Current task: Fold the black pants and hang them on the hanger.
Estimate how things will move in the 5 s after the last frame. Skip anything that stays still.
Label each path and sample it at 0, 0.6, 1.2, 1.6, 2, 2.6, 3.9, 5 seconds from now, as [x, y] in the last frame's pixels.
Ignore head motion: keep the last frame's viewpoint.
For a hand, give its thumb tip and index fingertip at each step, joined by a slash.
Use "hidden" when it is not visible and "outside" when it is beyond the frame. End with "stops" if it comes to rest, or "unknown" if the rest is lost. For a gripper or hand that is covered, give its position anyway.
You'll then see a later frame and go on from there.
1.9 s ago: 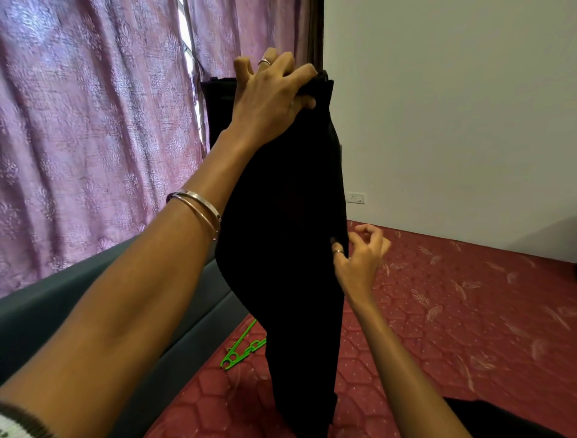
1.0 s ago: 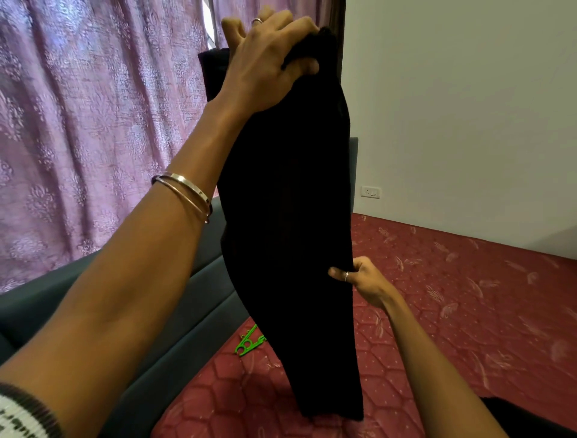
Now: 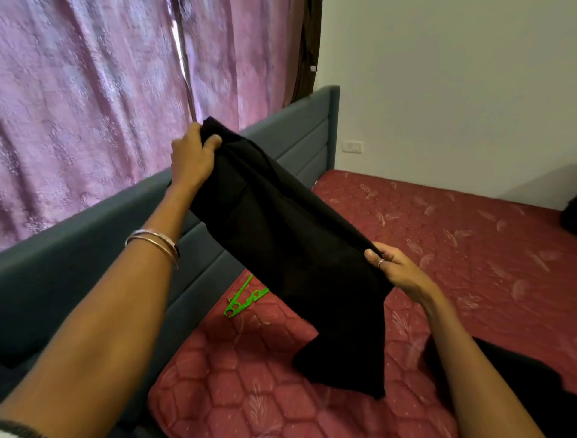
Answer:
black pants: [302, 253] [277, 381] [263, 380] [268, 392] [272, 394] [274, 390] [264, 390] [311, 403]
left hand: [216, 136]/[205, 137] [215, 309]/[205, 311] [204, 332]/[196, 325] [246, 388]/[249, 364] [242, 392]/[250, 364] [258, 381]/[255, 365] [268, 370]/[278, 392] [321, 423]/[324, 408]
right hand: [365, 252]/[355, 254] [329, 361]/[342, 362] [296, 366]/[305, 376] [301, 392]/[314, 395] [351, 431]/[364, 426] [372, 370]/[377, 377] outside outside

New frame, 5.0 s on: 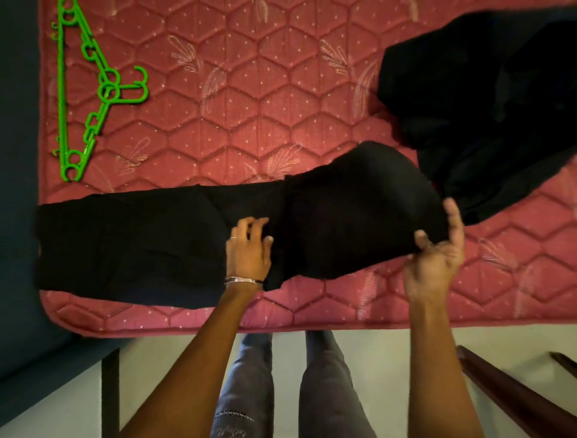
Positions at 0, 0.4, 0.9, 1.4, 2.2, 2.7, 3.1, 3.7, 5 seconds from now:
black pants: [243, 230] [279, 234] [296, 243] [289, 246] [265, 242] [248, 252] [294, 247] [329, 243] [334, 244]
left hand: [267, 239]/[264, 220] [326, 276]/[329, 242] [326, 275]/[366, 258] [339, 295]/[365, 274] [237, 246]/[218, 245] [323, 260]/[326, 228] [345, 256]/[347, 247] [350, 274]/[372, 222] [426, 242]/[453, 217]
right hand: [409, 243]/[445, 205] [464, 241]/[496, 216] [481, 287]/[499, 264] [435, 253]/[432, 227] [302, 257]/[297, 260] [306, 231]/[319, 207] [421, 259]/[431, 256] [521, 240]/[534, 239] [561, 207]/[550, 201]

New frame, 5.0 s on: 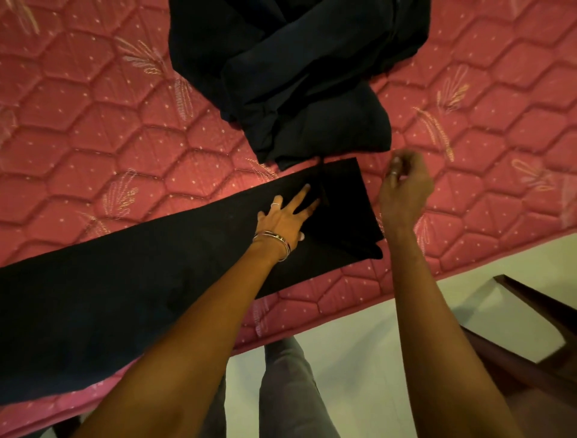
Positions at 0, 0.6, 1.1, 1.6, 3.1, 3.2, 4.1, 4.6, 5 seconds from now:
black pants: [189, 275] [185, 272] [179, 267] [175, 269] [39, 314] [50, 313] [53, 317] [57, 317] [71, 314]
left hand: [297, 236]/[317, 201] [248, 231]/[233, 202] [230, 205]/[220, 194] [254, 286]/[244, 246] outside outside [7, 351]/outside [13, 352]/outside outside
right hand: [400, 167]/[393, 161] [361, 205]/[379, 199] [371, 192]/[389, 192] [316, 240]/[328, 251] [42, 335]/[76, 298] [51, 338]/[83, 298] [110, 296]/[141, 266] [119, 297]/[132, 262] [19, 282]/[22, 273]

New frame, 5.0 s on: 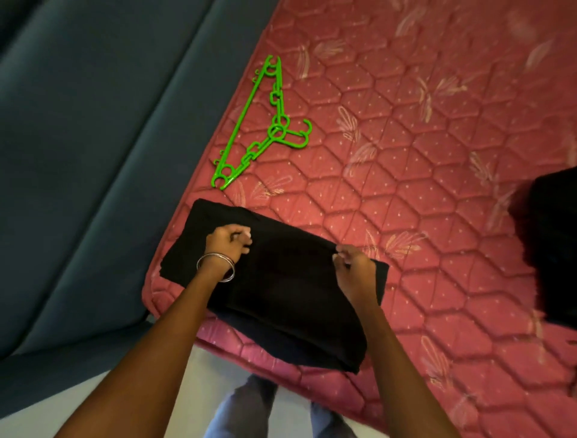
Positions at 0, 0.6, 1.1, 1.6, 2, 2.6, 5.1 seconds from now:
black pants: [279, 284] [279, 284] [279, 284] [279, 284] [276, 276] [236, 263] hidden
green plastic hanger: [261, 125] [263, 133] [257, 120] [265, 140] [289, 251] [262, 259] hidden
left hand: [245, 234]/[249, 231] [277, 145]/[280, 129] [261, 110]/[255, 112] [260, 116]/[259, 119] [288, 251]/[289, 261] [250, 263]/[254, 275] unknown
right hand: [337, 256]/[336, 250] [318, 169]/[320, 165] [324, 164]/[319, 160] [379, 249]/[378, 247] [353, 305]/[363, 309] [270, 277]/[271, 265] unknown

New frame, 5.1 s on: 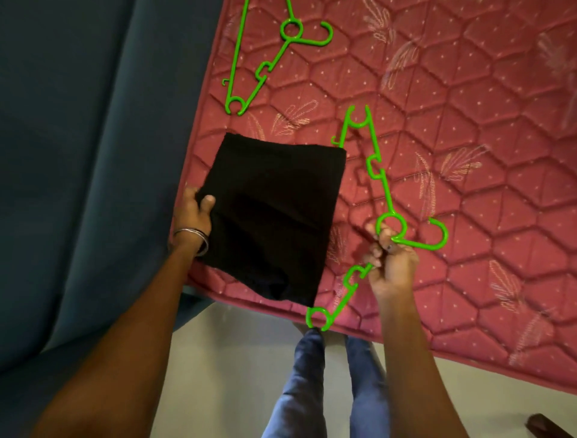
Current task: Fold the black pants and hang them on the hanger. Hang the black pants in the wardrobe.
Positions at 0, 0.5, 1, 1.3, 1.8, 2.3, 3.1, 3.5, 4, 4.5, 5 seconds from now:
black pants: hidden [284, 219] [280, 217] [284, 218] [275, 221] [277, 221] [285, 225] [472, 186] hidden hidden hidden
green plastic hanger: hidden [368, 227] [365, 227] [364, 226] [360, 222] [362, 216] [383, 202] outside hidden hidden hidden

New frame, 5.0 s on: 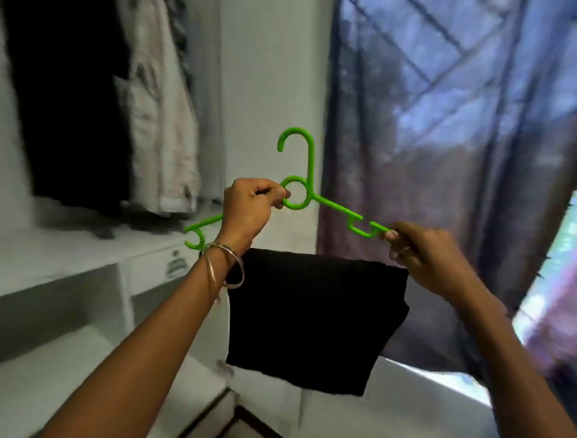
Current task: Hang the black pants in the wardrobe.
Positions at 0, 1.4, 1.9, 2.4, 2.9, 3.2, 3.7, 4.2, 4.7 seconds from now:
black pants: [311, 316] outside outside outside outside outside outside outside hidden
green plastic hanger: [296, 212] outside outside outside outside outside outside hidden hidden
left hand: [283, 194]/[291, 195] outside outside outside outside outside outside [79, 112]/[87, 114] [305, 280]/[308, 283]
right hand: [391, 242]/[387, 246] outside outside outside outside outside outside [137, 117]/[133, 119] [330, 286]/[336, 281]

